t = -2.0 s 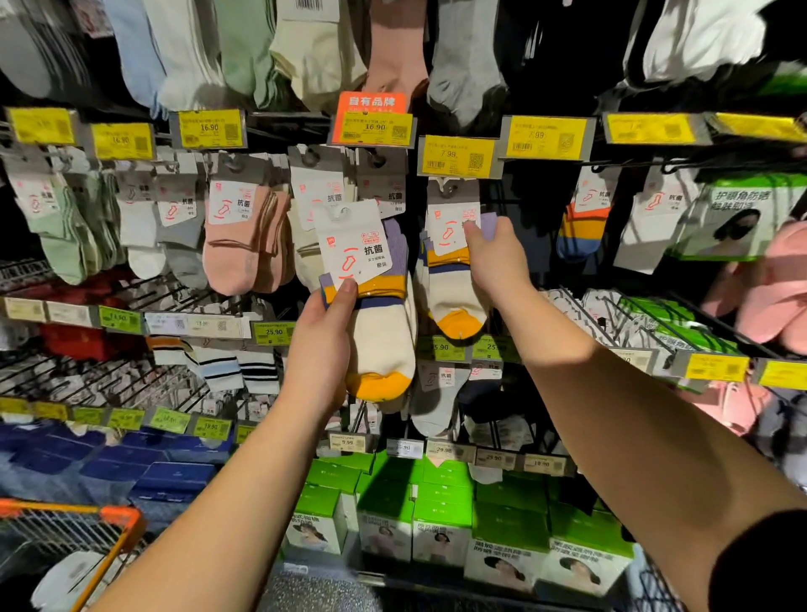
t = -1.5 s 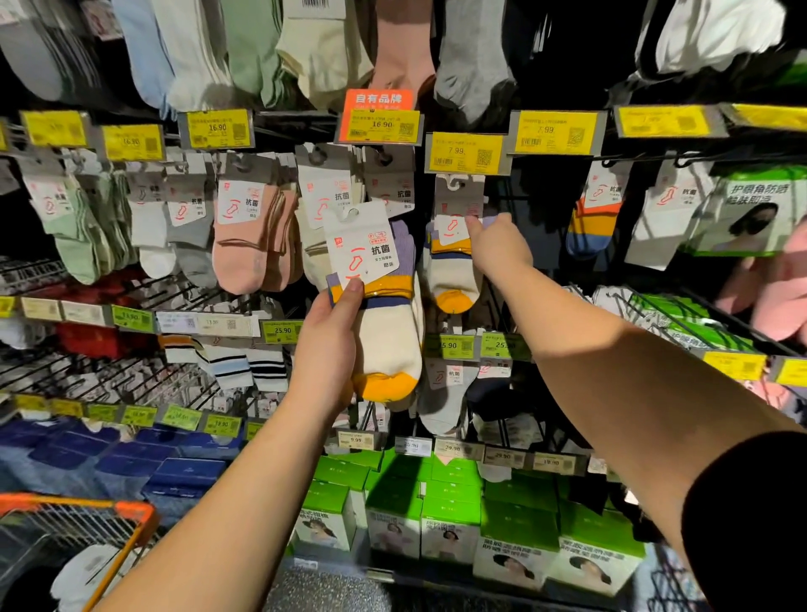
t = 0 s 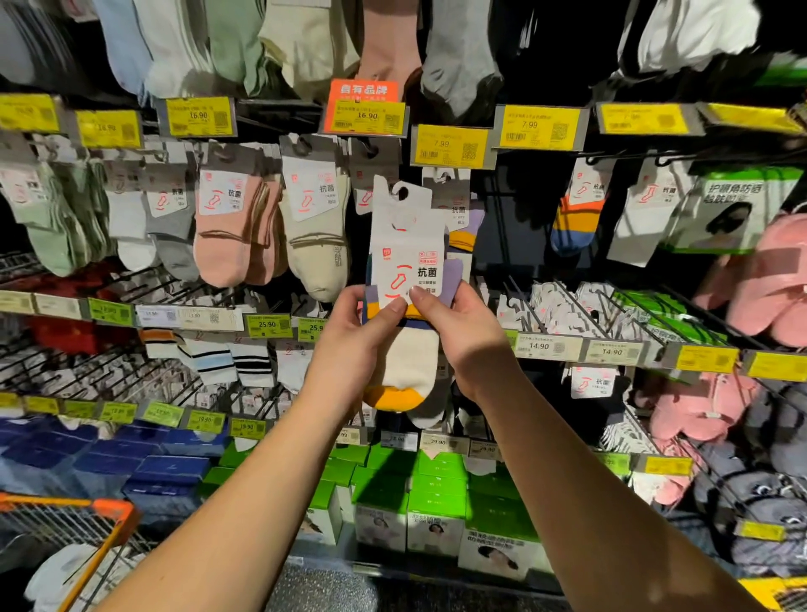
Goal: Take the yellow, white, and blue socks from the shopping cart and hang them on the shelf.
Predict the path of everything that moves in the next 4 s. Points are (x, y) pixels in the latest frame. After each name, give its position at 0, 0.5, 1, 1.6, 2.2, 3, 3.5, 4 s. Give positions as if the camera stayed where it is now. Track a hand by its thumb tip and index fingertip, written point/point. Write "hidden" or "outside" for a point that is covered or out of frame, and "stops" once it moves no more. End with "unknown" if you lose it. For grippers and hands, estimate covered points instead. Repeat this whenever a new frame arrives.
white socks with yellow and blue stripes: (406, 309) (448, 287) (445, 263) (438, 245) (454, 241) hidden hidden hidden
white socks with yellow and blue stripes: hidden (368, 287) (367, 284) (373, 281) (396, 290) (447, 254) (444, 257) (441, 255)
left hand: (401, 296)/(390, 292) (343, 288)/(360, 285) (341, 287)/(357, 282) (347, 285)/(363, 280) (370, 293)/(384, 288) (418, 271)/(427, 258) (421, 287)/(429, 269) (407, 300)/(413, 298)
right hand: (411, 291)/(412, 278) (460, 247)/(458, 241) (462, 219)/(482, 222) (464, 210)/(479, 220) (464, 279)/(452, 303) (462, 221)/(456, 229) (460, 229)/(456, 239) (455, 225)/(467, 244)

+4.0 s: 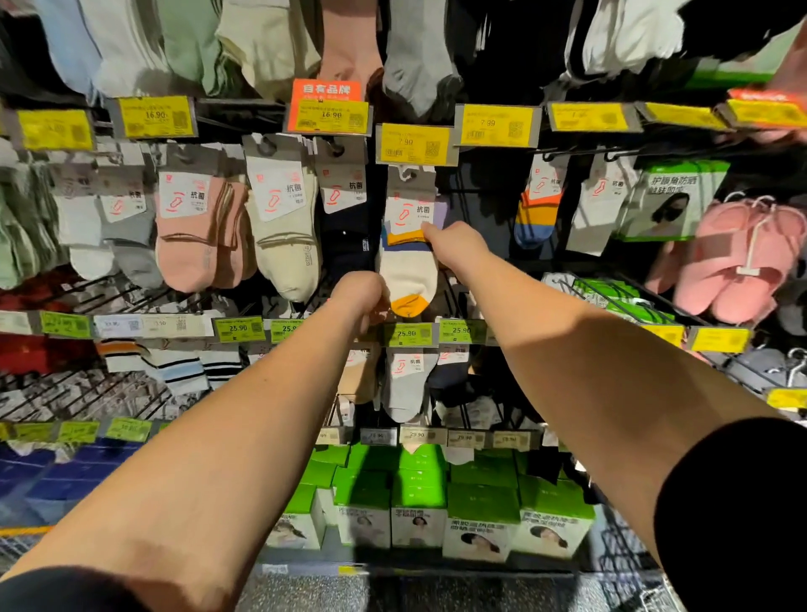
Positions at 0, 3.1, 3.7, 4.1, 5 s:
white socks with yellow and blue stripes: hidden outside outside outside (637, 505)
left hand: (379, 296)/(385, 293) (775, 603)/(737, 590) outside outside (522, 317)/(508, 315)
right hand: (422, 221)/(435, 239) outside outside outside (566, 385)/(553, 352)

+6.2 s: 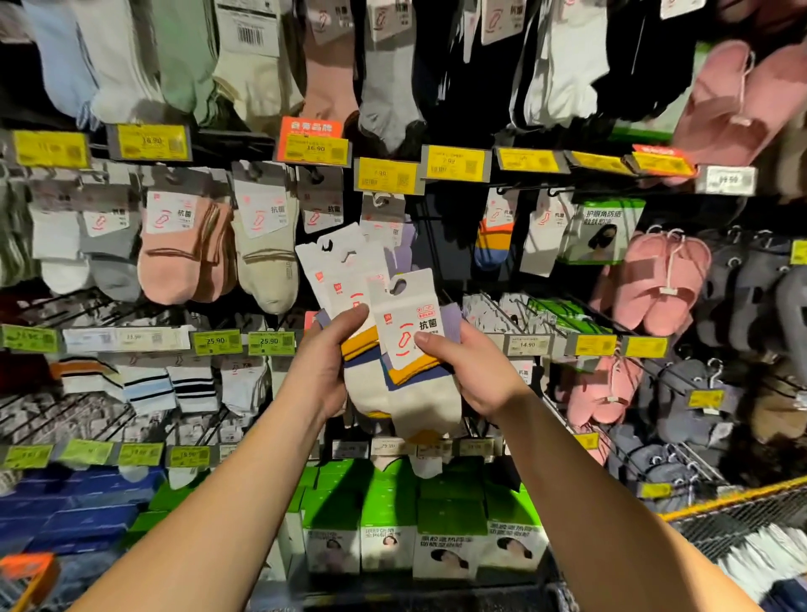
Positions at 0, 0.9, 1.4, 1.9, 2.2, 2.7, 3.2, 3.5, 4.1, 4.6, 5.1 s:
white socks with yellow and blue stripes: (419, 363) (409, 246) (391, 246) (409, 235) (409, 235) (409, 235) (409, 235) hidden hidden hidden hidden
white socks with yellow and blue stripes: hidden (325, 308) (326, 307) (330, 316) (349, 326) (376, 327) (388, 316) (402, 288) (387, 261) stops
white socks with yellow and blue stripes: hidden hidden hidden hidden hidden hidden (324, 305) (305, 304) (315, 300) stops
left hand: (378, 312)/(366, 296) (309, 285)/(302, 274) (318, 283)/(306, 273) (316, 295)/(310, 281) (338, 304)/(330, 288) (371, 300)/(350, 287) (323, 293)/(318, 288) (292, 281)/(284, 281) (300, 281)/(297, 275) stops
right hand: (418, 338)/(408, 323) (392, 227)/(390, 231) (392, 228)/(409, 264) (410, 233)/(430, 251) (403, 260)/(395, 275) (379, 301)/(379, 291) (396, 293)/(389, 279) (412, 262)/(408, 256) (398, 228)/(400, 229) (397, 234)/(404, 235) (400, 232)/(414, 240)

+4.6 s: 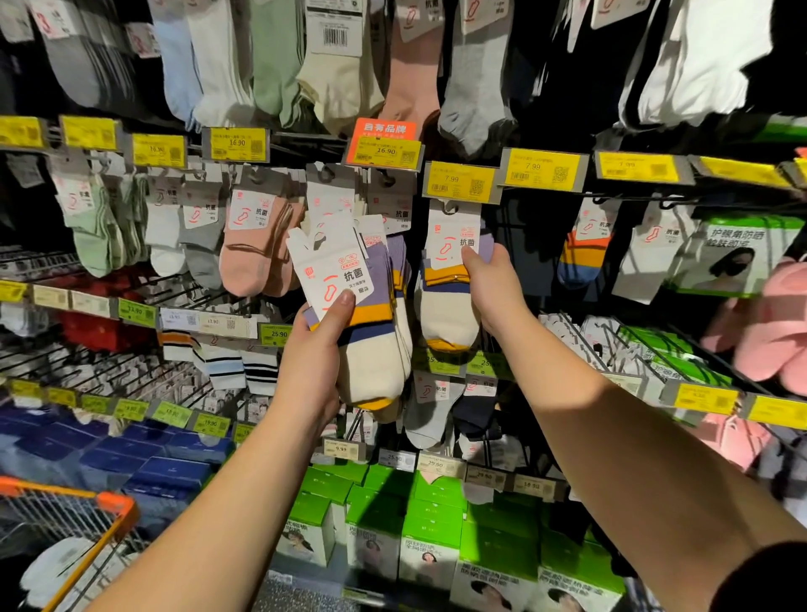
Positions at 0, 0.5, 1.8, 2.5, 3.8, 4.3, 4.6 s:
white socks with yellow and blue stripes: (450, 278) (451, 276) (467, 259) (467, 259) hidden hidden hidden
white socks with yellow and blue stripes: (362, 315) (367, 316) (433, 346) (447, 354) (452, 274) (454, 266) (465, 263)
left hand: (346, 294)/(344, 288) (352, 292)/(350, 288) (418, 326)/(397, 313) (390, 312)/(397, 308) (345, 292)/(351, 287) (356, 286)/(359, 284) (353, 297)/(359, 295)
right hand: (465, 245)/(474, 245) (470, 242)/(485, 250) (435, 319)/(439, 315) (452, 325)/(444, 309) (466, 239)/(482, 251) (467, 235)/(488, 248) (478, 240)/(497, 258)

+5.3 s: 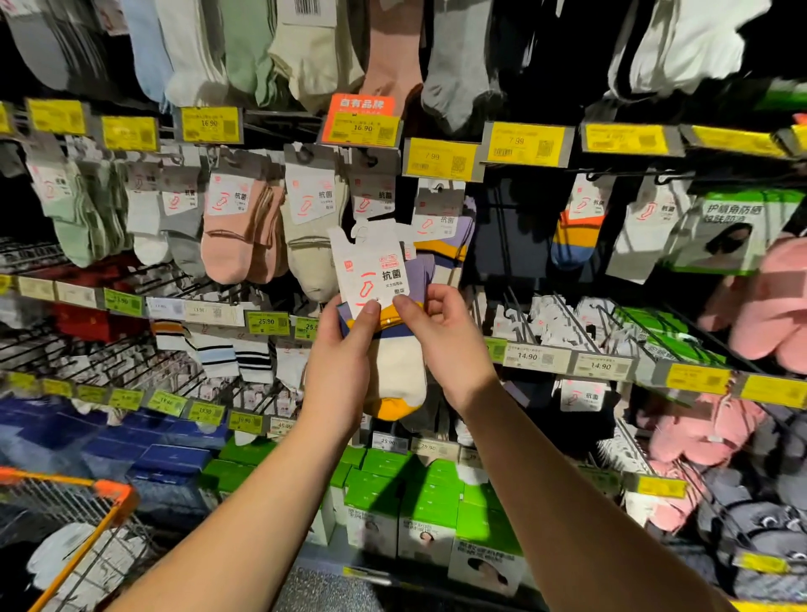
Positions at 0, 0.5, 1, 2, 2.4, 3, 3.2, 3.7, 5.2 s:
white socks with yellow and blue stripes: (385, 321) (390, 324) (407, 342) (436, 257) (435, 248) (444, 244) (444, 244) (444, 244) hidden
white socks with yellow and blue stripes: hidden hidden (353, 292) (360, 300) (357, 299) (370, 311) (385, 313) (401, 318) (437, 257)
left hand: (378, 299)/(371, 287) (361, 287)/(375, 286) (357, 301)/(359, 291) (334, 302)/(335, 286) (334, 299)/(332, 285) (346, 313)/(349, 293) (366, 317)/(365, 295) (377, 312)/(366, 286) (317, 302)/(318, 285)
right hand: (393, 298)/(408, 291) (404, 301)/(405, 292) (417, 305)/(411, 290) (458, 215)/(476, 223) (453, 218)/(478, 234) (449, 265)/(435, 277) (422, 284)/(412, 287) (412, 301)/(410, 282) (450, 229)/(454, 232)

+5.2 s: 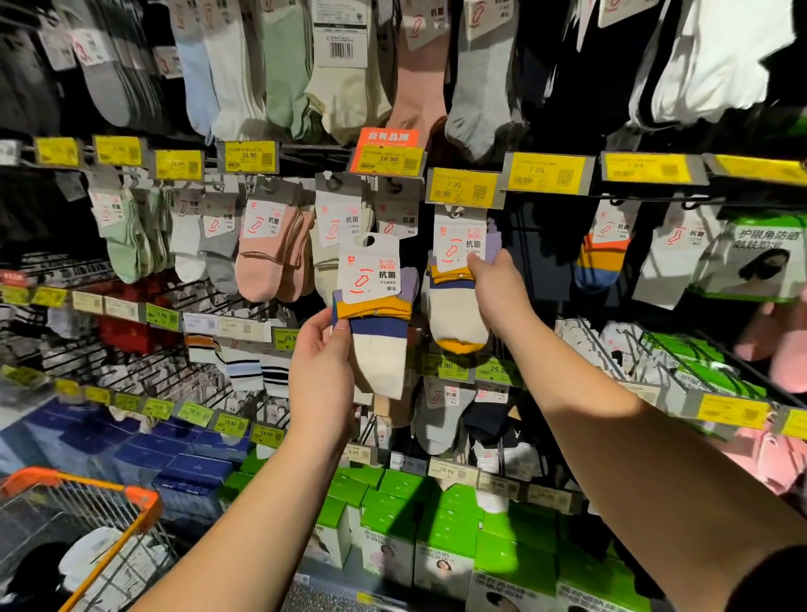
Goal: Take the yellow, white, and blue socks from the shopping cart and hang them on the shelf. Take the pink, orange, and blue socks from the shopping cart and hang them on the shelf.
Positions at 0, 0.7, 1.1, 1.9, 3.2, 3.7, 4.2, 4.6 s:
white socks with yellow and blue stripes: (458, 280) (457, 275) (472, 265) hidden hidden hidden hidden hidden
white socks with yellow and blue stripes: (375, 315) (394, 319) (424, 315) (461, 284) (454, 284) (452, 278) (452, 286) hidden
left hand: (341, 322)/(343, 306) (363, 323)/(363, 310) (391, 317)/(392, 306) (435, 283)/(440, 276) (427, 304)/(424, 285) (421, 315)/(412, 303) (492, 465)/(503, 459) outside
right hand: (471, 253)/(475, 256) (482, 249)/(496, 260) (467, 291)/(442, 311) (479, 259)/(472, 263) (471, 261)/(473, 269) (464, 269)/(491, 282) (581, 520)/(577, 525) outside

